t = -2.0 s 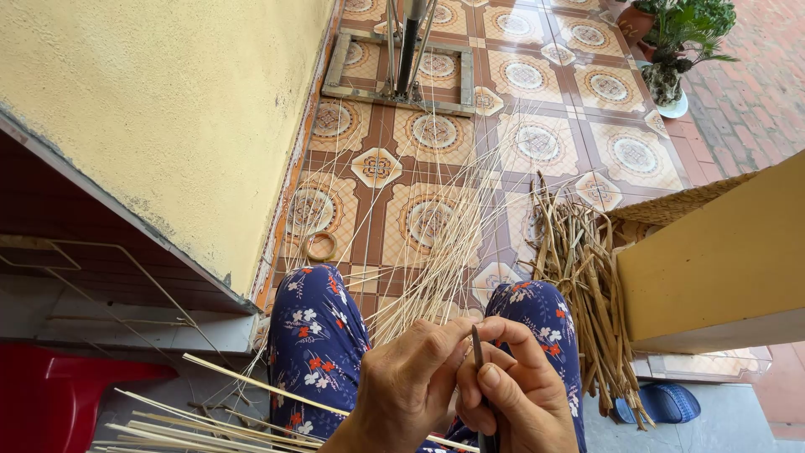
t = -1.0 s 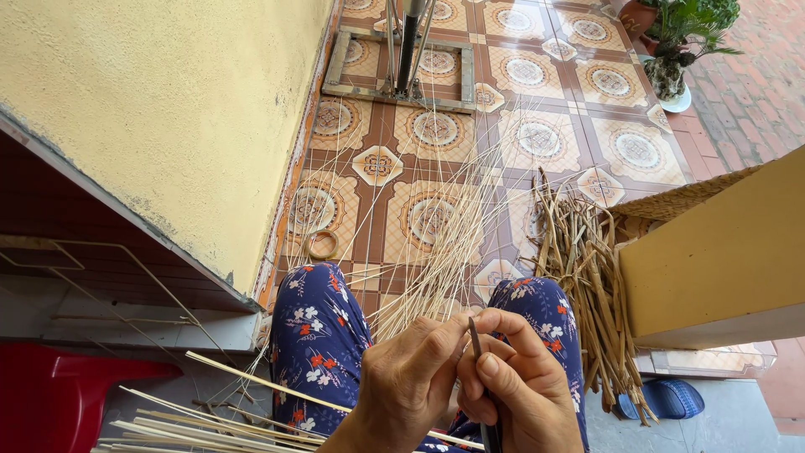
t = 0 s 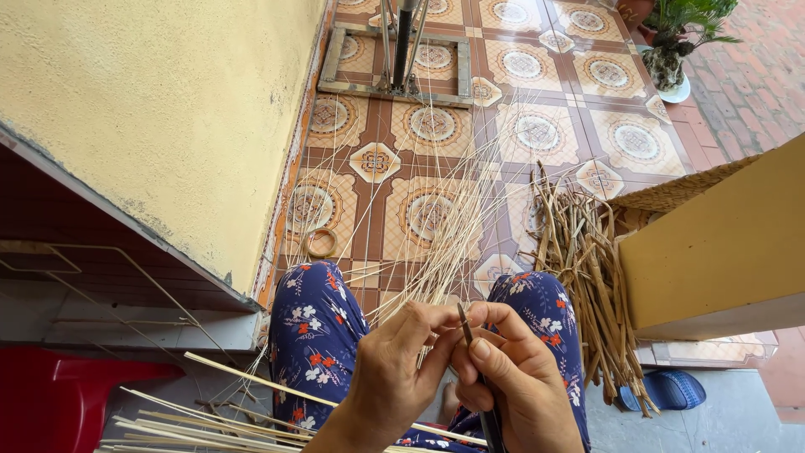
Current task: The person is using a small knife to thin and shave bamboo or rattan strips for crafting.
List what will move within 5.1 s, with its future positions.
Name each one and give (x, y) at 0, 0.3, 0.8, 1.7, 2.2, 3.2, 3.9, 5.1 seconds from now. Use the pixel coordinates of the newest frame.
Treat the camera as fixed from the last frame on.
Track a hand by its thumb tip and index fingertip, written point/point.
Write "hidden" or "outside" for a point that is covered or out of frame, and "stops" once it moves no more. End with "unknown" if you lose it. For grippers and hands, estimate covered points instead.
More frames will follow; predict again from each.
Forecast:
small knife with dark handle: (478, 371) (477, 375) (478, 373) (458, 354) (456, 353) (453, 357) (481, 323) (481, 318)
thin pale bamboo strip: (458, 321) (457, 322) (459, 332) (480, 308) (488, 315) (480, 311) (469, 313) (452, 329)
left hand: (457, 332)/(454, 312) (454, 336)/(453, 317) (452, 339)/(454, 324) (429, 339)/(415, 338) (429, 346)/(411, 332) (424, 348)/(411, 344) (388, 412)/(369, 405) (383, 419)/(396, 383)
right hand: (481, 343)/(469, 319) (480, 353)/(471, 321) (477, 346)/(470, 327) (438, 353)/(454, 329) (440, 357)/(452, 335) (435, 355)/(460, 335) (474, 317)/(479, 300) (468, 315)/(472, 296)

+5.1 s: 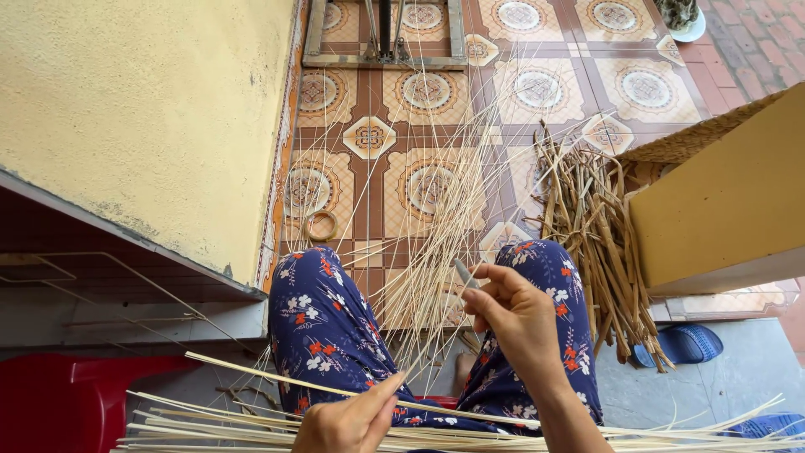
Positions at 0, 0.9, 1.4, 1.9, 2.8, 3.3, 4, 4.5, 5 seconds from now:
small knife with dark handle: (482, 296) (477, 300) (477, 299) (471, 301) (464, 316) (481, 300) (476, 304) (495, 294) (489, 290)
thin pale bamboo strip: (453, 308) (449, 309) (452, 303) (453, 298) (445, 301) (457, 300) (453, 298) (462, 302) (465, 291)
left hand: (388, 403)/(399, 366) (400, 383)/(409, 350) (364, 428)/(371, 383) (432, 336)/(444, 315) (437, 322)/(452, 301) (384, 398)/(401, 373) (431, 345)/(439, 308) (386, 404)/(398, 376) (436, 346)/(443, 308)
right hand: (468, 294)/(472, 273) (465, 297)/(467, 277) (465, 297)/(468, 278) (460, 299)/(462, 277) (448, 311)/(447, 283) (474, 295)/(472, 276) (466, 302)/(466, 278) (483, 290)/(483, 266) (480, 290)/(481, 266)

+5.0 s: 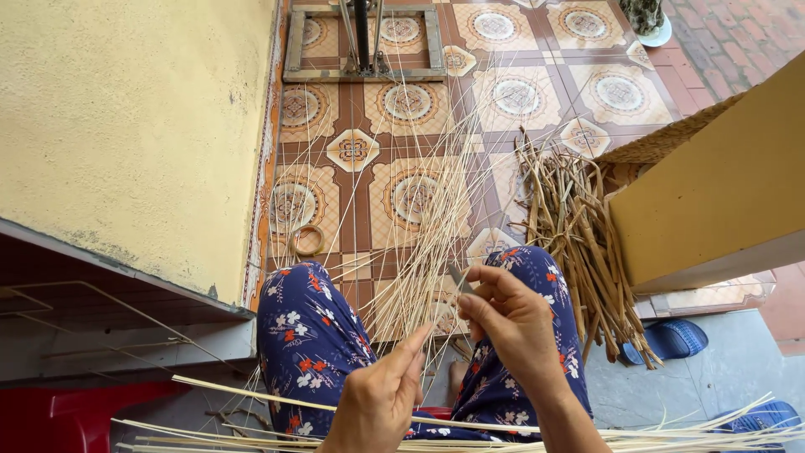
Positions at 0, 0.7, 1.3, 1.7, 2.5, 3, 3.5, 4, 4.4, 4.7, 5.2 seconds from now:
small knife with dark handle: (473, 299) (538, 277) (472, 351) (415, 402) (437, 362) (450, 325) (458, 315) (508, 387) (517, 341) (479, 361) (451, 363)
thin pale bamboo strip: (449, 302) (446, 318) (348, 250) (405, 160) hidden hidden hidden hidden hidden hidden hidden
long pale bamboo strip: (324, 408) (324, 408) (324, 408) (324, 408) (324, 408) (324, 408) (380, 446) (404, 339) (434, 329) (272, 371) (424, 288)
left hand: (423, 359)/(428, 320) (358, 446)/(369, 417) (348, 261)/(372, 248) (418, 70)/(444, 71) (397, 225)/(416, 225) (425, 297)/(424, 291) (391, 435)/(390, 426) (362, 350)/(366, 348) (335, 375)/(342, 379) (299, 286)/(312, 276) (417, 270)/(419, 258)
right hand: (465, 300)/(465, 276) (523, 244)/(524, 225) (440, 318)/(423, 301) (371, 356)/(366, 374) (410, 302)/(386, 308) (436, 272)/(430, 274) (451, 254)/(437, 251) (475, 348)/(457, 351) (507, 289)/(490, 287) (454, 304)/(432, 299) (424, 314)/(419, 330)

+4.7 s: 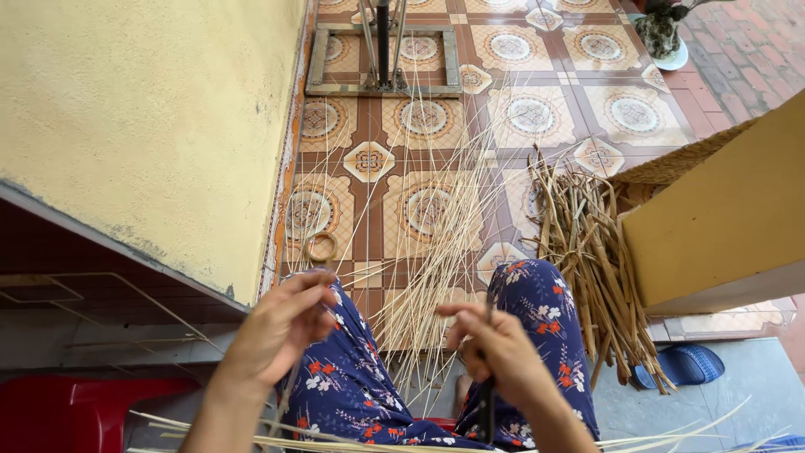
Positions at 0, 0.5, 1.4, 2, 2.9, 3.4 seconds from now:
small knife with dark handle: (488, 371) (460, 373) (485, 351) (432, 361) (417, 345) (463, 290)
long pale bamboo strip: (299, 359) (443, 289) (385, 254) (397, 229) (381, 220) (423, 240)
left hand: (317, 288)/(329, 280) (429, 280)/(432, 268) (392, 313)/(396, 306) (356, 287)/(365, 282) (339, 282)/(349, 276) (425, 323)/(434, 290)
right hand: (465, 314)/(444, 308) (434, 323)/(429, 338) (469, 302)/(456, 305) (408, 332)/(400, 327) (391, 320)/(393, 319) (438, 246)/(443, 248)

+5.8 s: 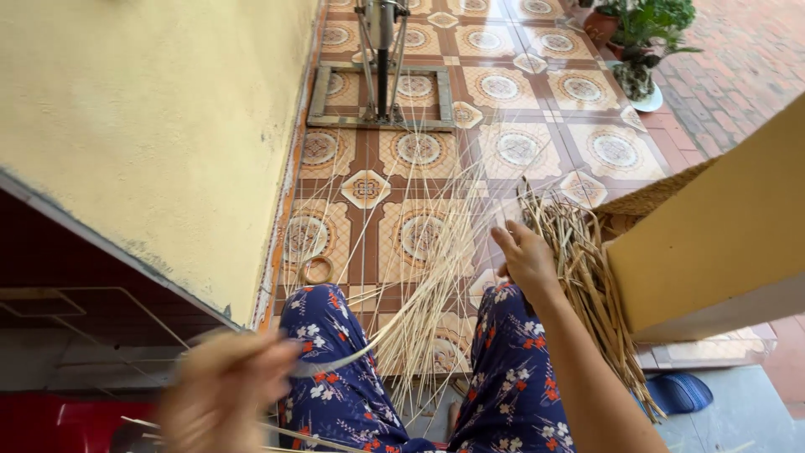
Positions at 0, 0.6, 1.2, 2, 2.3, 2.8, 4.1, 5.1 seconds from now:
small knife with dark handle: (525, 226) (471, 373) (467, 373) (460, 370) (455, 373) (456, 374) (444, 352) (459, 346)
long pale bamboo strip: (390, 325) (449, 295) (448, 293) (445, 320) (439, 326) (447, 328) (431, 332) (442, 332)
left hand: (309, 338)/(297, 327) (448, 351)/(436, 318) (446, 351)/(436, 318) (438, 335)/(431, 317) (432, 334)/(433, 322) (421, 337)/(411, 303) (338, 394)/(353, 374) outside
right hand: (496, 231)/(500, 224) (480, 374)/(459, 312) (476, 372)/(455, 316) (467, 365)/(448, 317) (459, 368)/(440, 321) (453, 364)/(439, 320) (433, 359)/(430, 323) (447, 349)/(443, 321)

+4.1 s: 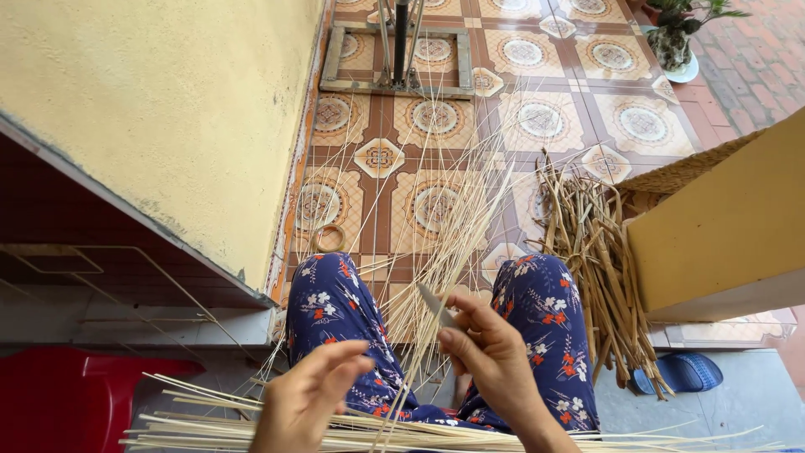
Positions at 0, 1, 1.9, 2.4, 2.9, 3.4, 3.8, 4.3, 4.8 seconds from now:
small knife with dark handle: (455, 330) (470, 324) (481, 315) (479, 314) (468, 324) (482, 305) (480, 312) (471, 321) (473, 315)
long pale bamboo strip: (443, 308) (453, 309) (487, 269) (492, 261) (493, 257) (473, 276) (486, 259) (471, 271) (449, 302)
left hand: (347, 367)/(362, 348) (375, 451)/outside (383, 404)/(386, 423) (354, 400)/(374, 408) (440, 320)/(445, 338) (392, 392)/(397, 408) (388, 375)/(397, 368) (447, 323)/(451, 338) (404, 368)/(407, 382)
right hand: (443, 336)/(441, 299) (458, 326)/(454, 298) (471, 316)/(470, 286) (465, 318)/(466, 290) (458, 324)/(457, 294) (472, 306)/(470, 281) (469, 313)/(468, 283) (458, 322)/(458, 289) (464, 313)/(461, 283)

